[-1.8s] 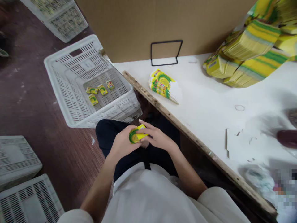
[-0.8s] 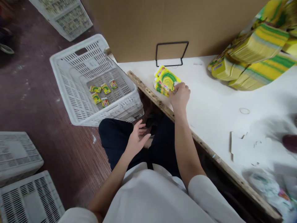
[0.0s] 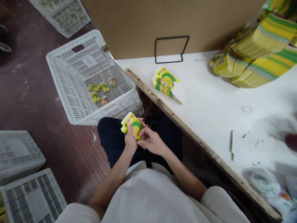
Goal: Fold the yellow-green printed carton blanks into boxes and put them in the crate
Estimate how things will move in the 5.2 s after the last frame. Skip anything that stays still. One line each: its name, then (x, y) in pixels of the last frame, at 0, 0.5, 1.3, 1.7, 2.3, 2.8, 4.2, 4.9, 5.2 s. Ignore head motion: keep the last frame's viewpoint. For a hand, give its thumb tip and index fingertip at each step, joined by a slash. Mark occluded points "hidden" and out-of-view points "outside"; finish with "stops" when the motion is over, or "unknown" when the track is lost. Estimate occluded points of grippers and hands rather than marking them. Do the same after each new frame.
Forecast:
yellow-green printed carton: (133, 125) (140, 129) (146, 132) (143, 134) (143, 136) (79, 91) (94, 85) stops
yellow-green printed carton: (166, 79) (166, 79) (166, 79) (166, 79) (166, 79) (166, 79) (138, 108) (144, 111) (145, 119)
left hand: (130, 123)/(140, 122) (138, 125)/(137, 124) (149, 143)/(145, 123) (148, 143)/(142, 123) (145, 145)/(144, 130) (108, 105)/(75, 95) (135, 106)/(134, 104) (149, 123)/(142, 102) (148, 128)/(149, 112)
right hand: (136, 142)/(140, 138) (146, 130)/(147, 131) (148, 128)/(149, 119) (143, 136)/(140, 124) (147, 139)/(145, 136) (170, 91)/(170, 90) (143, 112)/(143, 110) (148, 105)/(154, 90) (144, 112)/(136, 106)

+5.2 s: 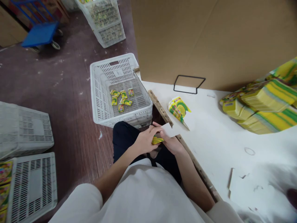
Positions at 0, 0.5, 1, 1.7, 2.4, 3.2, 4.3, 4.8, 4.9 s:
yellow-green printed carton: (159, 137) (153, 131) (152, 132) hidden hidden hidden hidden hidden hidden
yellow-green printed carton: (180, 107) (180, 107) (180, 107) (180, 107) (180, 109) (145, 123) (154, 129) (157, 133) (154, 133)
left hand: (158, 144)/(162, 131) (151, 139)/(152, 125) (152, 141)/(154, 127) unknown
right hand: (160, 131)/(153, 123) (155, 135)/(150, 124) (152, 138)/(149, 130) (167, 123)/(169, 117) (181, 114)/(187, 113) (151, 130)/(156, 127) (156, 132)/(157, 122) (154, 132)/(152, 120) (155, 135)/(150, 123)

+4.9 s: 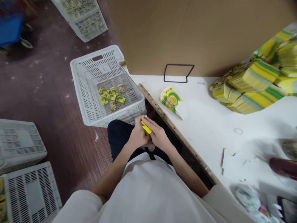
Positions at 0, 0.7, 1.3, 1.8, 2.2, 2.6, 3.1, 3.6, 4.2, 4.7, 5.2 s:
yellow-green printed carton: (147, 128) (128, 106) hidden hidden hidden hidden hidden hidden hidden hidden hidden
yellow-green printed carton: (171, 98) (171, 98) (171, 98) (136, 121) (146, 120) (152, 123) (147, 124) (148, 125) (151, 123) (133, 105) hidden
left hand: (149, 134)/(147, 119) (138, 117)/(127, 107) (149, 124)/(143, 113) (131, 112)/(136, 113) (135, 117)/(137, 109) (154, 133)/(151, 117) (153, 132)/(153, 119) (148, 133)/(149, 120) (149, 131)/(150, 118) (141, 115)/(127, 102) (151, 125)/(146, 113)
right hand: (149, 129)/(142, 118) (154, 119)/(159, 108) (173, 108)/(176, 106) (139, 131)/(144, 124) (155, 121)/(150, 121) (154, 120)/(166, 105) (147, 128)/(142, 115) (153, 128)/(148, 126) (152, 128)/(151, 113) (158, 114)/(162, 104) (171, 107)/(177, 105)

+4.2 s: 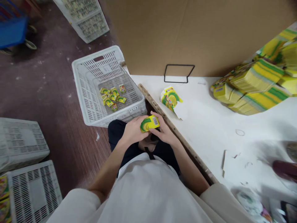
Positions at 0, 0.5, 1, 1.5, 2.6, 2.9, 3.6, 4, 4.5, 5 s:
yellow-green printed carton: (150, 123) (132, 105) hidden hidden hidden hidden hidden hidden hidden hidden
yellow-green printed carton: (171, 97) (171, 97) (171, 97) (137, 119) (150, 122) (155, 127) (149, 124) (138, 108) hidden hidden
yellow-green printed carton: hidden hidden hidden (171, 98) (171, 98) (171, 98) (171, 98) (171, 98) (171, 97) (131, 118)
left hand: (148, 131)/(149, 118) (141, 115)/(126, 102) (150, 126)/(145, 113) (133, 113)/(142, 111) (153, 134)/(149, 114) (155, 133)/(154, 117) (150, 132)/(148, 121) (144, 117)/(135, 106) (144, 118)/(135, 109) (125, 112)/(136, 113)
right hand: (151, 128)/(151, 113) (158, 114)/(162, 104) (171, 107)/(177, 105) (145, 128)/(150, 127) (153, 126)/(148, 124) (154, 120)/(154, 111) (152, 128)/(147, 121) (156, 118)/(161, 107) (172, 106)/(176, 104) (141, 132)/(144, 123)

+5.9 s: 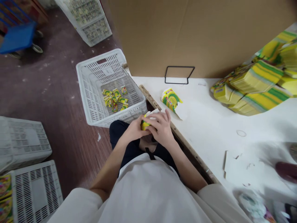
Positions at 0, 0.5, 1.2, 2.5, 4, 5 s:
yellow-green printed carton: (172, 98) (172, 98) (172, 98) (172, 98) (143, 118) (156, 122)
left hand: (152, 132)/(148, 116) (153, 130)/(151, 117) (151, 130)/(148, 118) (151, 128)/(149, 115) (143, 116)/(141, 113) (158, 133)/(152, 114)
right hand: (149, 123)/(145, 118) (151, 121)/(148, 111) (152, 125)/(150, 111) (155, 118)/(153, 110) (145, 126)/(149, 120) (156, 118)/(156, 108)

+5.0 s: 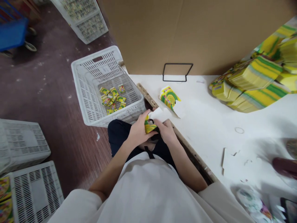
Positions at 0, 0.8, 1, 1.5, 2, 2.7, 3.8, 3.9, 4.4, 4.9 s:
yellow-green printed carton: (154, 121) (148, 121) (150, 122) (152, 121) (150, 121) (128, 96) stops
yellow-green printed carton: (170, 97) (170, 97) (170, 97) (170, 97) (170, 97) (170, 95) (144, 116) (147, 115) (153, 119) (150, 122)
left hand: (156, 132)/(150, 113) (148, 129)/(146, 117) (148, 129)/(148, 117) (149, 131)/(148, 117) (146, 127)/(146, 112) (152, 125)/(142, 109) (141, 114)/(141, 113) (134, 111)/(138, 110) (154, 129)/(150, 114) (152, 130)/(148, 113)
right hand: (154, 117)/(154, 107) (152, 124)/(148, 115) (151, 128)/(148, 122) (153, 120)/(153, 110) (157, 114)/(154, 107) (173, 107)/(176, 104) (150, 118)/(152, 120) (155, 116)/(153, 118) (153, 117)/(161, 102) (149, 123)/(145, 110)

